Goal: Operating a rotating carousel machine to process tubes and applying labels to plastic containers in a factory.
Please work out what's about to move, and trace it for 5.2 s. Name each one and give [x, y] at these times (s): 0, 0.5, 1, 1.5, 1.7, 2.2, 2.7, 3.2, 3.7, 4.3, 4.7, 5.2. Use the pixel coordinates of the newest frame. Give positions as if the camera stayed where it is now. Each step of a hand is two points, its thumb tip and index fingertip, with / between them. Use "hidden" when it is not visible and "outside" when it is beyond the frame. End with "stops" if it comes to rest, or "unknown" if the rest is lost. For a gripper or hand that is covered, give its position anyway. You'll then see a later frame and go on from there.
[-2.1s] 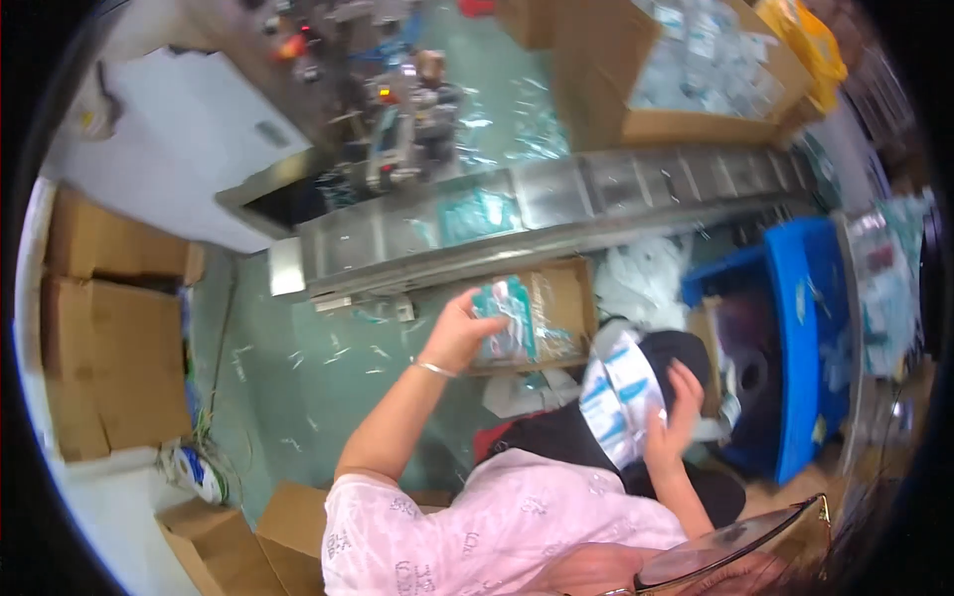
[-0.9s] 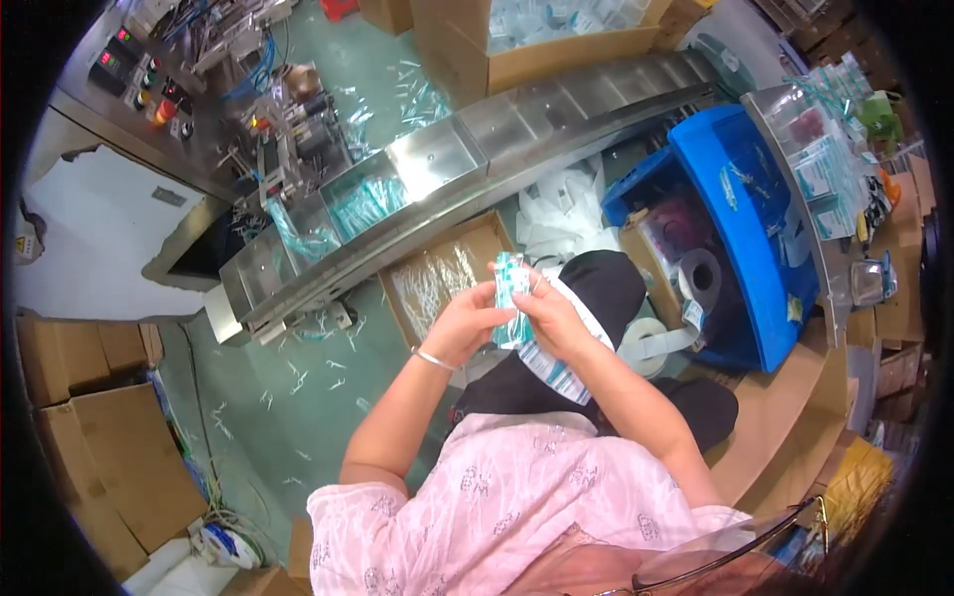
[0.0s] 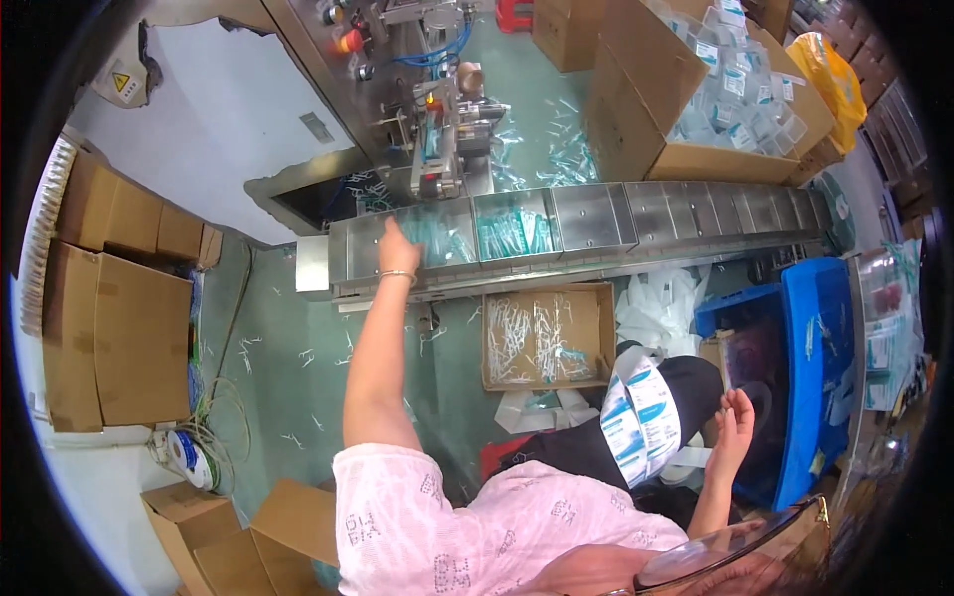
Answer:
label backing strip with barcode labels: [653, 405] [658, 411] [683, 435] [712, 427] [694, 427] [701, 429] [708, 450] [729, 497] [729, 497] [711, 457] [697, 430] [705, 427]
label backing strip with blue and white labels: [622, 431] [629, 442] [651, 447] [659, 477] [641, 466] [653, 455] [655, 472] [655, 472] [655, 472] [655, 472] [655, 472] [666, 472]
stack of clear plastic containers: hidden hidden hidden hidden hidden hidden hidden [692, 560] [688, 568] [797, 461] [689, 355] [688, 361]
left hand: [418, 243]/[393, 218] [603, 381]/[598, 375] [654, 349]/[666, 315] [642, 457]/[653, 437] [625, 432]/[631, 424] [653, 413]/[660, 407] [666, 440]/[698, 428] [691, 445]/[722, 407] [696, 446]/[716, 433] [745, 477]/[758, 439] [661, 366]/[688, 374] [665, 366]/[689, 382]
right hand: [733, 409]/[740, 390] [663, 461]/[689, 440] [662, 490]/[669, 480] [683, 445]/[710, 424] [667, 465]/[686, 445] [663, 462]/[687, 443] [687, 472]/[716, 457] [695, 566]/[694, 569] [693, 561]/[694, 566] [747, 537]/[773, 532] [660, 461]/[666, 447] [675, 456]/[678, 449]

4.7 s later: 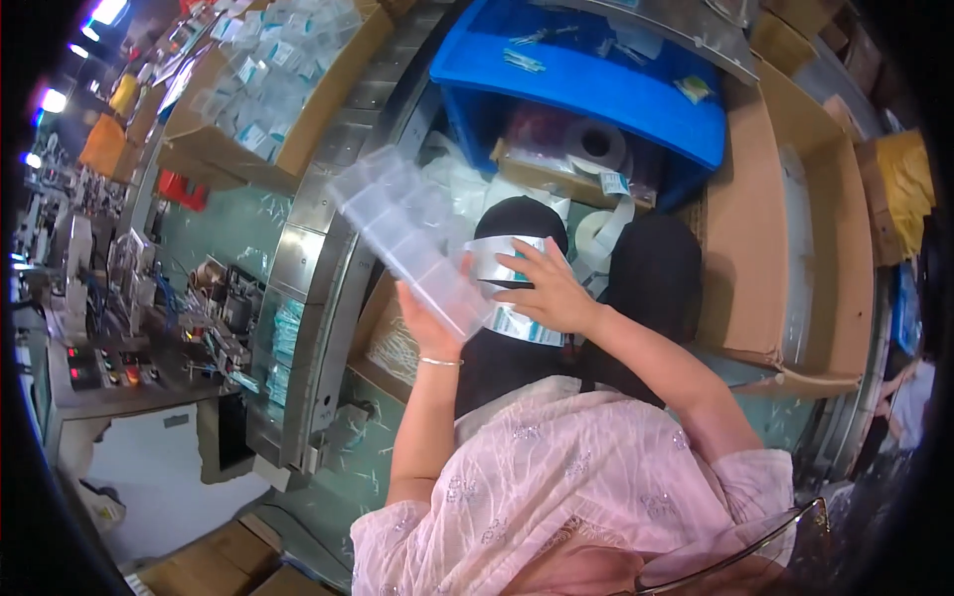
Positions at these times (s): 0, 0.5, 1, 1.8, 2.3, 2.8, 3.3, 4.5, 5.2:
label backing strip with barcode labels: [504, 258] [499, 249] [535, 258] [535, 258] [535, 258] [526, 262] [517, 258] stops
stack of clear plastic containers: [413, 241] [436, 236] [437, 213] [502, 183] [462, 191] [436, 214] [427, 205] [417, 208] [387, 231]
blue and white product label: hidden [526, 311] [586, 344] [540, 277] [507, 281] hidden hidden hidden [461, 317]
teal and white barcode label: hidden hidden [537, 260] [537, 260] [537, 260] [525, 263] [594, 270] [485, 294] hidden
left hand: [397, 281]/[432, 249] [421, 266]/[459, 242] [443, 249]/[453, 233] [493, 224]/[509, 231] [455, 240]/[472, 228] [414, 232]/[448, 210] [412, 230]/[451, 207] [462, 237]/[467, 203] [366, 267]/[386, 227]
right hand: [521, 309]/[505, 298] [526, 289]/[518, 285] [609, 323]/[610, 317] [530, 282]/[555, 252] [567, 243]/[578, 222] [523, 250]/[503, 242] [621, 268]/[621, 261] [500, 304]/[511, 264] [498, 335]/[494, 254]

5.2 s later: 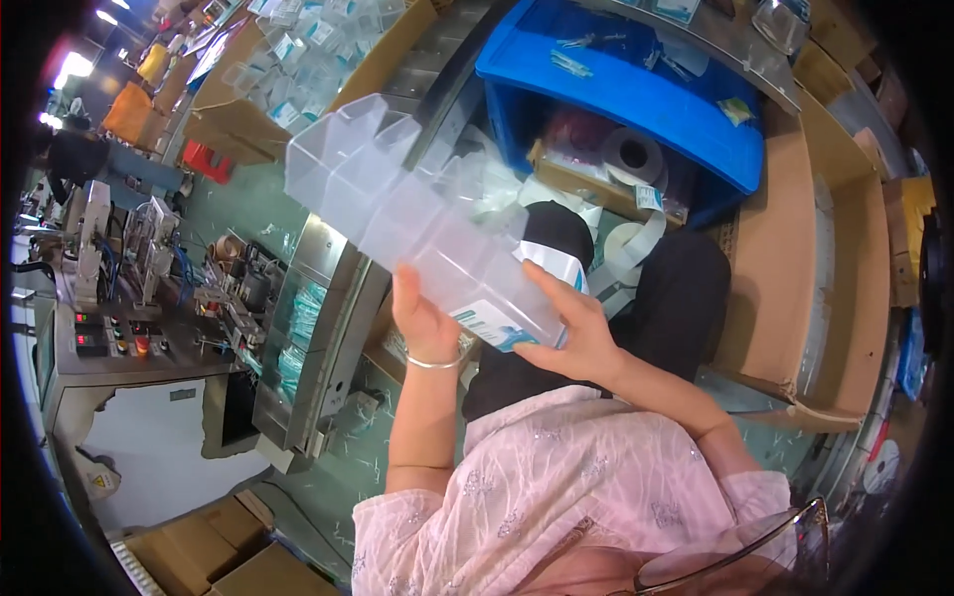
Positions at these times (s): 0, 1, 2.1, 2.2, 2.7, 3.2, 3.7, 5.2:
label backing strip with barcode labels: [553, 268] [527, 267] [568, 269] [568, 269] [568, 269] [568, 269] [562, 268] hidden
stack of clear plastic containers: [422, 231] [409, 271] [463, 217] [500, 211] [521, 208] [485, 208] [467, 215] [464, 230]
blue and white product label: hidden [562, 333] [589, 333] [569, 299] [556, 286] [526, 276] hidden hidden
teal and white barcode label: hidden hidden [567, 271] [567, 271] [567, 271] [567, 271] [551, 270] [528, 306]
left hand: [399, 267]/[420, 227] [394, 308]/[425, 262] [466, 250]/[473, 229] [495, 245]/[498, 226] [510, 243]/[523, 236] [471, 239]/[496, 221] [443, 227]/[477, 208] [487, 244]/[509, 215]
right hand: [526, 346]/[532, 265] [565, 319]/[550, 307] [614, 305]/[619, 293] [589, 284]/[597, 270] [549, 284]/[573, 256] [599, 245]/[601, 224] [547, 250]/[531, 239] [525, 297]/[541, 272]

